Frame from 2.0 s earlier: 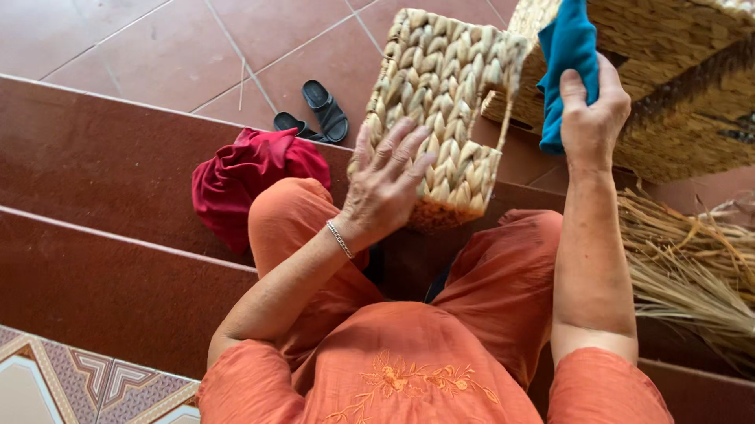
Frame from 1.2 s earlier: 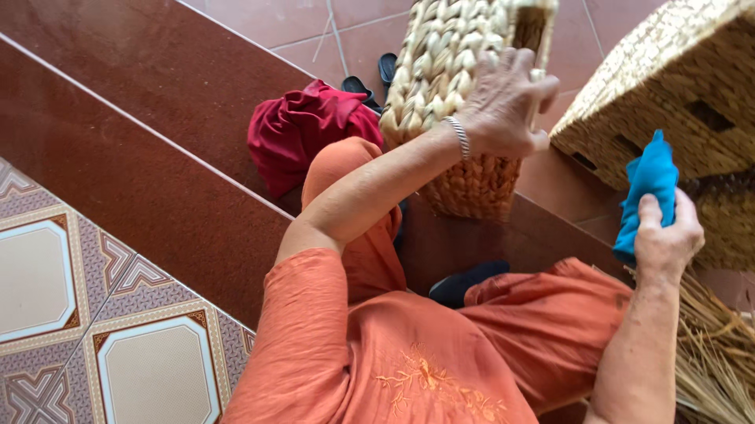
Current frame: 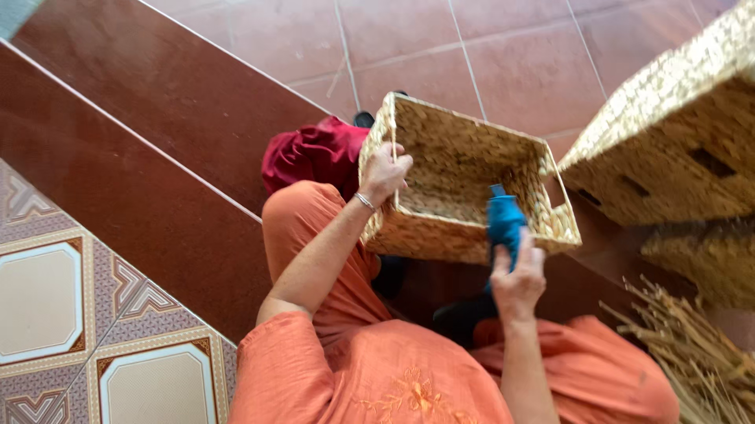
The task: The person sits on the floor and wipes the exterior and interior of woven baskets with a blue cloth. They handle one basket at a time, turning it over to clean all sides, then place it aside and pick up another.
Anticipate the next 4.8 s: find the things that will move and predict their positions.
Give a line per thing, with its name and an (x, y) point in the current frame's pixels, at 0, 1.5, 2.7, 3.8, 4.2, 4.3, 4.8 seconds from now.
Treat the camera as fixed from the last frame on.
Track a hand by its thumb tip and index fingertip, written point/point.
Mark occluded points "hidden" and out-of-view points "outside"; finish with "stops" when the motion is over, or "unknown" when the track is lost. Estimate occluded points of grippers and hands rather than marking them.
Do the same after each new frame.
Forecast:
blue cloth: (505, 226) (517, 266) (539, 267) outside (703, 261) (696, 255) (683, 252)
woven basket with handle slots: (466, 183) (460, 55) (483, 34) stops
woven basket with handle slots: (696, 124) (696, 124) outside outside (525, 190) (562, 258) (573, 300)
left hand: (407, 158)/(403, 151) (492, 27)/(479, 16) (737, 106)/(716, 69) (560, 77)/(582, 75) (404, 141)/(417, 143) (407, 156)/(412, 159) (467, 214)/(462, 217)
right hand: (500, 245)/(526, 225) (518, 271)/(524, 269) (549, 273)/(552, 272) outside (675, 325)/outside (683, 312)/(726, 249) (697, 267)/(702, 242)

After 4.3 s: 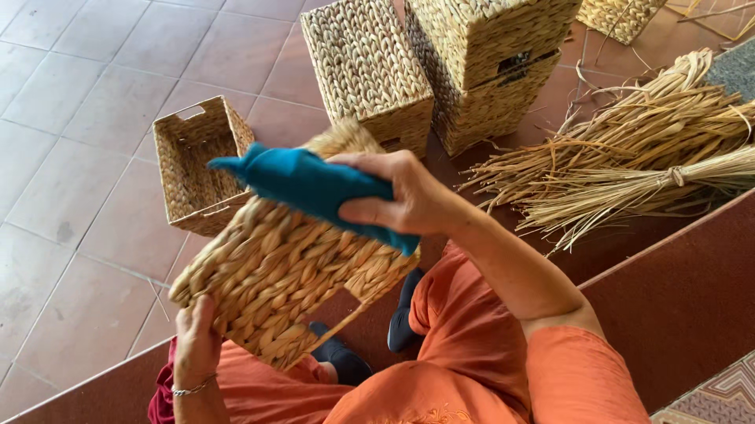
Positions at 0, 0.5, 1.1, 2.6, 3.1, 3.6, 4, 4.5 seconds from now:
blue cloth: (313, 188) (385, 157) (357, 137) (322, 243) (339, 181) (375, 130) (326, 288) (330, 272)
woven basket with handle slots: (295, 259) (365, 246) (364, 228) (381, 199) (366, 207) (390, 212) (396, 212) (376, 230)
left hand: (210, 298)/(222, 292) (290, 276)/(297, 278) (303, 241)/(276, 221) (341, 276)/(283, 234) (338, 261)/(281, 222) (362, 277)/(296, 241) (362, 306)/(302, 264) (348, 326)/(289, 280)
right hand: (347, 218)/(326, 167) (393, 157)/(387, 141) (362, 170)/(367, 132) (355, 267)/(331, 233) (371, 211)/(357, 177) (390, 155)/(389, 126) (371, 296)/(349, 260) (354, 295)/(352, 265)

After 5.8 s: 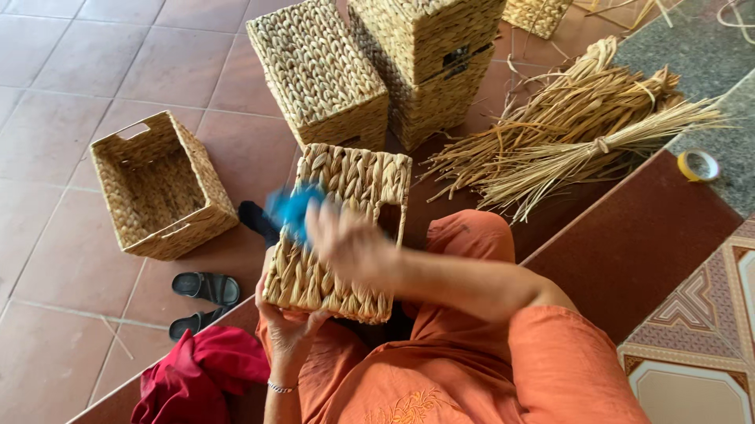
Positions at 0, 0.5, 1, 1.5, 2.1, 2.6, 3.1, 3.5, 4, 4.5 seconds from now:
blue cloth: (297, 212) (321, 126) (285, 238) (304, 271) (368, 139) (357, 144) (357, 144) (360, 142) stops
woven basket with handle slots: (340, 233) (344, 233) (347, 222) (350, 203) (347, 226) (340, 235) stops
left hand: (328, 312)/(267, 278) (334, 308)/(276, 274) (337, 307)/(274, 275) (309, 289)/(274, 266) (278, 235)/(267, 221) (290, 191)/(289, 193) (280, 186)/(282, 190) (289, 201)/(288, 201) (286, 205)/(294, 202) (295, 201)/(293, 198)
right hand: (319, 227)/(320, 199) (333, 143)/(336, 124) (329, 234)/(320, 219) (341, 288)/(321, 260) (376, 157)/(385, 126) (368, 166)/(378, 133) (367, 165)/(376, 131) (369, 161)/(379, 127) stops

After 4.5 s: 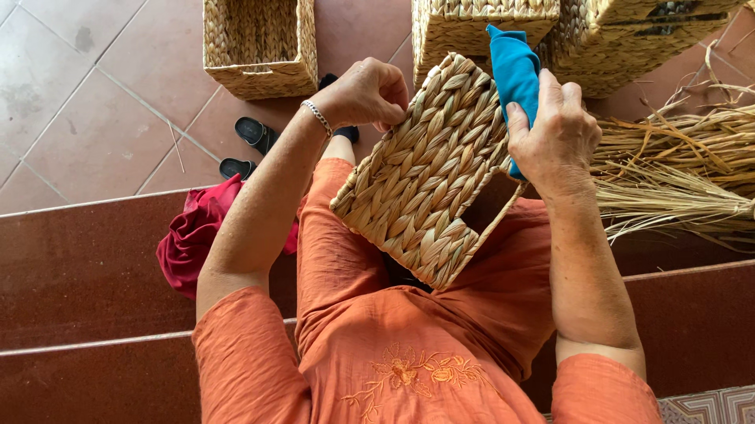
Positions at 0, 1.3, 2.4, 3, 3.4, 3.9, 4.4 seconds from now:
blue cloth: (516, 80) (514, 67) (368, 181) (481, 140) (438, 150) (370, 185) (453, 110)
woven basket with handle slots: (431, 172) (434, 166) (440, 146) (380, 181) (363, 223) (428, 166) (408, 181)
left hand: (399, 114)/(399, 109) (374, 159)/(370, 120) (334, 161)/(347, 150) (258, 202)/(267, 192) (240, 239)/(269, 223) (301, 201)/(324, 193) (299, 208)/(305, 203)
right hand: (510, 109)/(546, 71) (510, 91)/(544, 53) (409, 197)/(409, 168) (475, 141)/(469, 133) (444, 175)/(443, 144) (381, 221)/(381, 181) (470, 130)/(478, 102)

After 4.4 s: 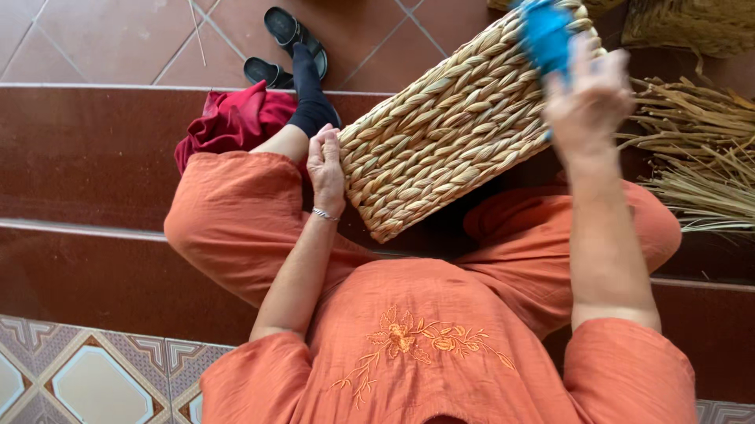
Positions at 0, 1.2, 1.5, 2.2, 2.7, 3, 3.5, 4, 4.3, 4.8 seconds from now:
blue cloth: (546, 41) (355, 163) (577, 20) (525, 42) (353, 171) (549, 29) (355, 162) (485, 70) (380, 166) (432, 124)
woven basket with handle slots: (460, 124) (471, 106) (449, 118) (459, 120) (469, 107) (462, 121) (473, 112) (464, 117) (476, 122) (467, 126)
left hand: (330, 134)/(336, 128) (319, 123)/(334, 117) (332, 116)/(346, 109) (331, 116)/(348, 116) (322, 117)/(341, 117) (327, 118)/(346, 119) (325, 114)/(344, 118) (321, 123)/(343, 125) (320, 132)/(342, 133) (316, 135)/(338, 132)
right hand: (559, 73)/(585, 36) (365, 204)/(365, 165) (565, 55)/(606, 17) (531, 82)/(558, 47) (367, 204)/(362, 169) (548, 66)/(578, 34) (381, 189)/(373, 158) (472, 116)/(502, 81) (411, 191)/(406, 162) (452, 170)/(460, 136)

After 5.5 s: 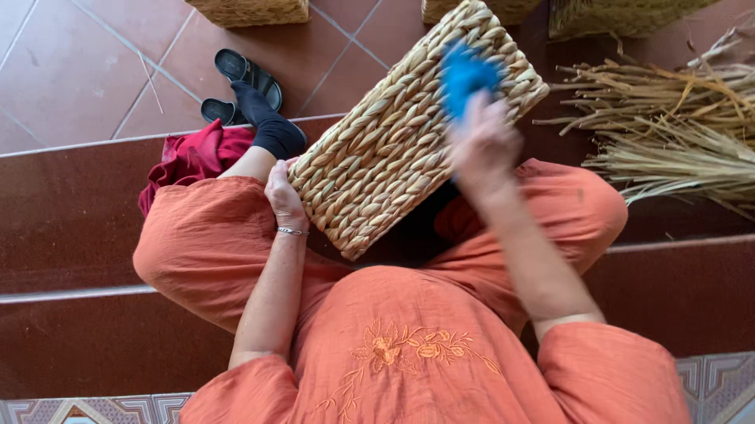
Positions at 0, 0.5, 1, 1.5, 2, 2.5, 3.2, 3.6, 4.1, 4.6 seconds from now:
blue cloth: (468, 80) (428, 93) (531, 50) (469, 75) (337, 129) (277, 196) (255, 199) outside (311, 6) (264, 207)
woven basket with handle slots: (415, 130) (416, 127) (406, 129) (422, 71) (372, 86) (361, 85) (354, 94) (348, 118) (350, 131) (351, 95)
left hand: (278, 162)/(297, 156) (280, 159)/(300, 154) (285, 189)/(305, 176) (285, 155)/(303, 145) (246, 103)/(242, 74) (239, 133)/(252, 115) (240, 146)/(255, 128) (242, 142)/(256, 127) (240, 150)/(256, 131) (223, 155)/(234, 129)
right hand: (456, 124)/(483, 92) (451, 124)/(457, 98) (541, 49)/(533, 48) (478, 114)/(489, 61) (390, 154)/(382, 128) (308, 224)/(307, 195) (299, 226)/(274, 197) outside (357, 35)/(359, 8) (305, 227)/(284, 199)

